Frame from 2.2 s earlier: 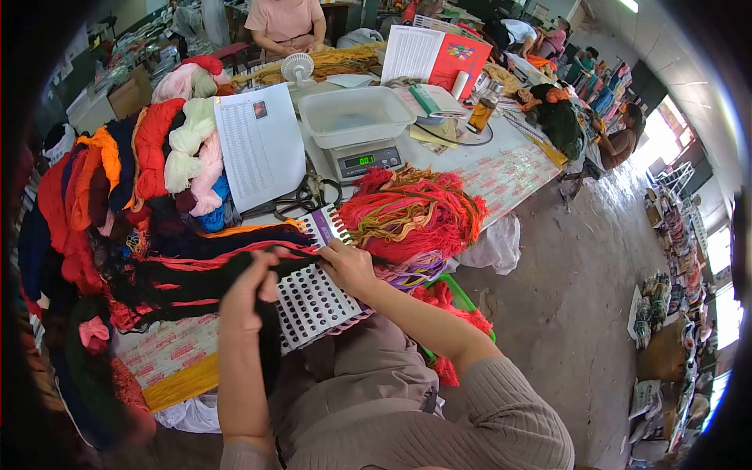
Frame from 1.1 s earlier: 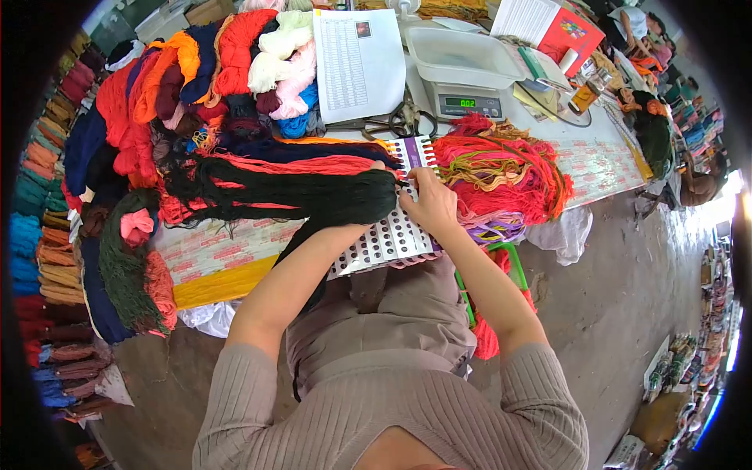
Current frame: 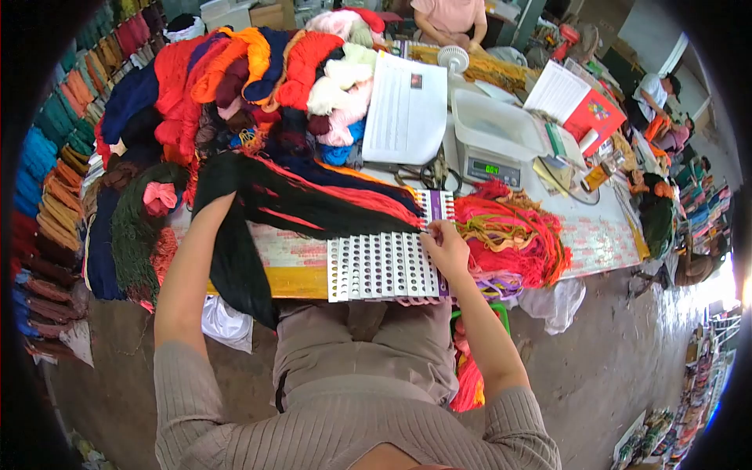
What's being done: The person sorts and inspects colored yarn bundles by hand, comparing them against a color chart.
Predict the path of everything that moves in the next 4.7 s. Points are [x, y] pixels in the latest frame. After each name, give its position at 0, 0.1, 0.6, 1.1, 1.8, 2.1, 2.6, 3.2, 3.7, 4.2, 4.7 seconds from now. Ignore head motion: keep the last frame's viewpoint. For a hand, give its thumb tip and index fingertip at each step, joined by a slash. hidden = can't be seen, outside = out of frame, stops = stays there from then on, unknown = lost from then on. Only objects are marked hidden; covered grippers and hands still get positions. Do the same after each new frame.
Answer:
black yarn skein: [229, 229] [204, 224] [224, 320] [319, 378] [222, 318] [258, 333] [259, 334] [300, 357] [596, 371] [571, 352] [495, 362]
left hand: [235, 166]/[235, 156] [220, 180]/[217, 159] [151, 255]/[174, 227] [244, 318]/[261, 316] [151, 281]/[183, 214] [263, 390]/[268, 362] [267, 388]/[270, 374] [330, 398]/[303, 387] [401, 295]/[433, 279] [302, 224]/[317, 214] [250, 220]/[261, 210]
right hand: [426, 236]/[434, 230] [438, 223]/[437, 222] [284, 377]/[286, 388] [307, 414]/[302, 408] [309, 378]/[305, 367] [322, 338]/[312, 319] [332, 305]/[331, 283] [367, 419]/[349, 343] [570, 396]/[575, 333] [562, 368]/[573, 357] [521, 340]/[531, 337]

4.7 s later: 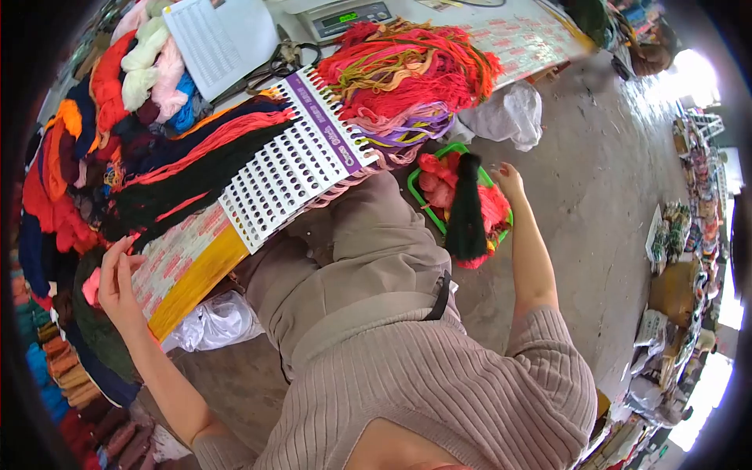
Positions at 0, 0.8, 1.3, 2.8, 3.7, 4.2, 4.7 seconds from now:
black yarn skein: [468, 211] [454, 204] stops
dark green yarn skein: [100, 329] [100, 329] [100, 322] [67, 306] [227, 271] [215, 268] [237, 283]
left hand: [119, 258]/[122, 239] [163, 303]/[166, 289] [74, 322]/[71, 319] [53, 316]/[53, 319] [175, 323]/[169, 310] [195, 302]/[164, 285] [205, 300]/[171, 276]
right hand: [491, 171]/[502, 163] [464, 154]/[463, 154] [461, 146]/[461, 145] [450, 173]/[447, 167] [203, 269]/[196, 284] [217, 272]/[205, 244] [230, 293]/[218, 263]

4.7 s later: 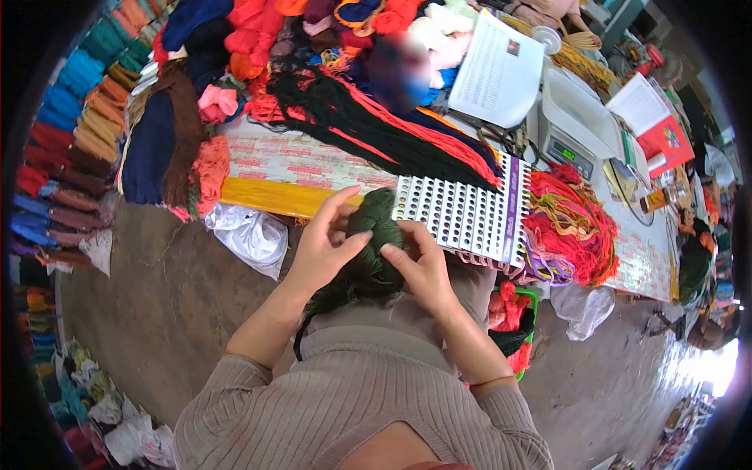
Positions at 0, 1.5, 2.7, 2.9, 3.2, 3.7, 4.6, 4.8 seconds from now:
dark green yarn skein: [370, 247] [334, 279] [186, 213] [224, 203] [340, 198] [358, 182] [334, 172] [330, 177]
left hand: [370, 239]/[360, 192] [306, 234]/[329, 255] [100, 189]/[127, 173] [194, 163]/[210, 140] [356, 197]/[388, 192] [384, 188]/[409, 193] [360, 162]/[385, 170] [359, 165]/[387, 176]
right hand: [382, 253]/[392, 225] [330, 293]/[332, 270] [383, 251]/[378, 245] [383, 248]/[378, 240] [384, 221]/[382, 215] [392, 215]/[392, 216] [427, 210]/[417, 223] [426, 213]/[416, 225]

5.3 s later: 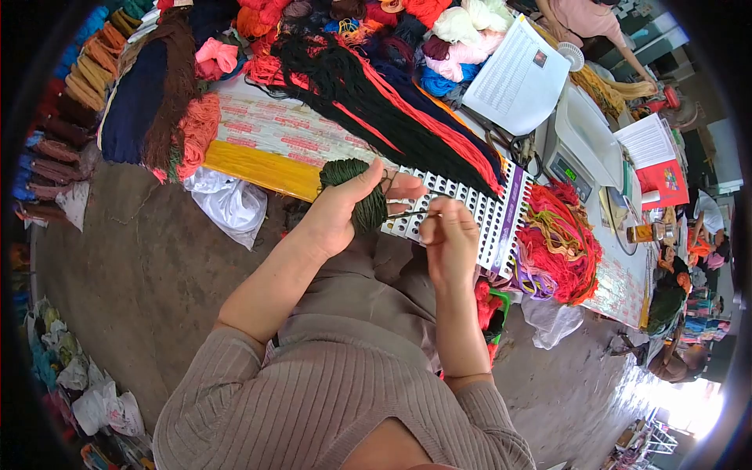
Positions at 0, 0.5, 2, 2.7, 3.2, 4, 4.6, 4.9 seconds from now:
dark green yarn skein: [355, 190] [345, 185] [219, 191] [279, 163] [251, 172] [226, 146] [325, 162] [290, 145]
dark green yarn strands: [409, 214] [403, 200] [513, 203] [508, 205] [525, 214] [536, 201] [536, 212] [548, 236]
left hand: [376, 158]/[411, 179] [375, 158]/[402, 167] [172, 134]/[185, 150] [337, 170]/[331, 160] [185, 115]/[208, 109] [253, 102]/[253, 104] [387, 165]/[382, 159] [319, 111]/[313, 109]
right hand: [450, 203]/[433, 208] [410, 206]/[400, 215] [664, 188]/[655, 186] [621, 169]/[610, 172] [637, 197]/[630, 195] [654, 190]/[647, 190] [663, 196]/[651, 192] [684, 264]/[672, 263]

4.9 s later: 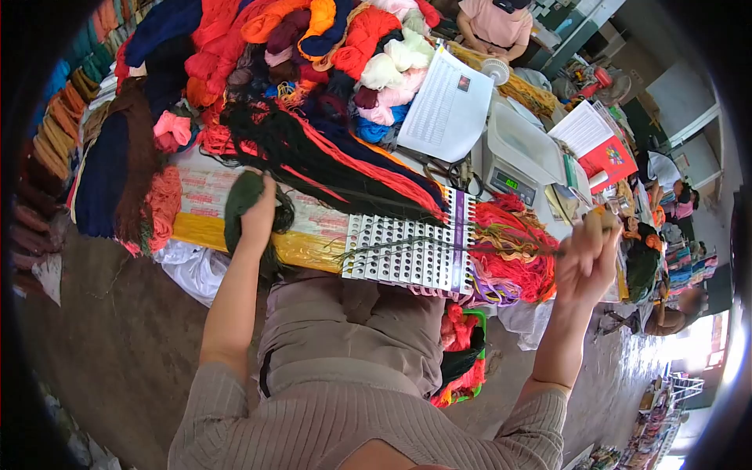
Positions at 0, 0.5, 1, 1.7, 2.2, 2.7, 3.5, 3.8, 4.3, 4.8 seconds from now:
dark green yarn skein: [249, 211] [197, 230] [151, 253] [274, 231] [270, 220] [162, 240] [246, 270] [273, 273] [207, 298] [165, 308]
dark green yarn strands: [482, 247] [478, 274] [535, 219] [477, 227] [481, 239] [494, 242] [456, 253] [341, 212] [428, 197] [445, 226]
left hand: [270, 177]/[264, 176] [170, 169]/[179, 157] [99, 214]/[102, 203] [327, 216]/[326, 217] [294, 187]/[287, 191] [84, 201]/[85, 180] [249, 223]/[271, 198] [291, 233]/[299, 240] [201, 296]/[206, 295] [149, 292]/[145, 291]
right hand: [620, 229]/[606, 233] [608, 241]/[586, 251] [673, 162]/[664, 163] [565, 158]/[552, 168] [558, 183]/[548, 193] [581, 196]/[573, 204] [436, 161]/[430, 169] [429, 138]/[415, 151] [576, 152]/[570, 157] [556, 162]/[549, 171]

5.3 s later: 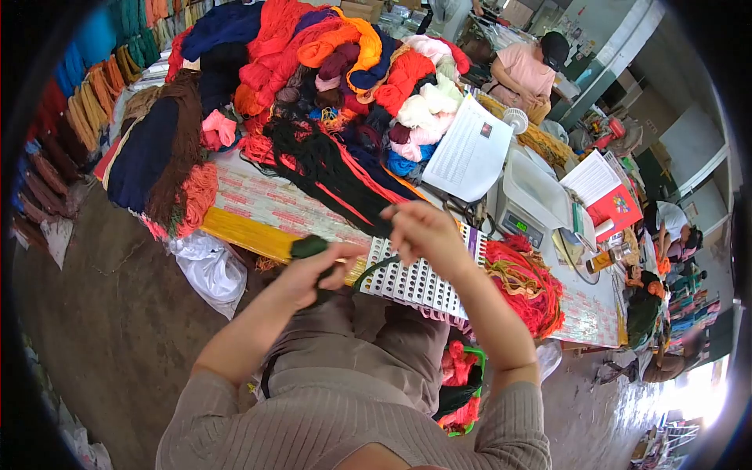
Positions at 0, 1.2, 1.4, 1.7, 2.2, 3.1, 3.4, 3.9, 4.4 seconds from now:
dark green yarn skein: [310, 264] [322, 235] [321, 236] [322, 236] [313, 239] [242, 244] [294, 246] [334, 251] [316, 244]
dark green yarn strands: [378, 266] [378, 259] [377, 259] [375, 261] [381, 253] [510, 259] [504, 261] [458, 271] [447, 267]
left hand: [337, 242]/[361, 252] [368, 211]/[380, 221] [367, 211]/[380, 221] [364, 205]/[385, 214] [341, 211]/[357, 237] [224, 201]/[237, 203] [344, 221]/[355, 218] [374, 238]/[375, 242] [355, 223]/[356, 231]
right hand: [401, 216]/[388, 218] [408, 246]/[400, 256] [407, 247]/[400, 257] [402, 249]/[393, 260] [397, 259]/[397, 265] [636, 273]/[628, 275] [459, 236]/[457, 230] [388, 238]/[387, 241] [384, 242]/[390, 237]

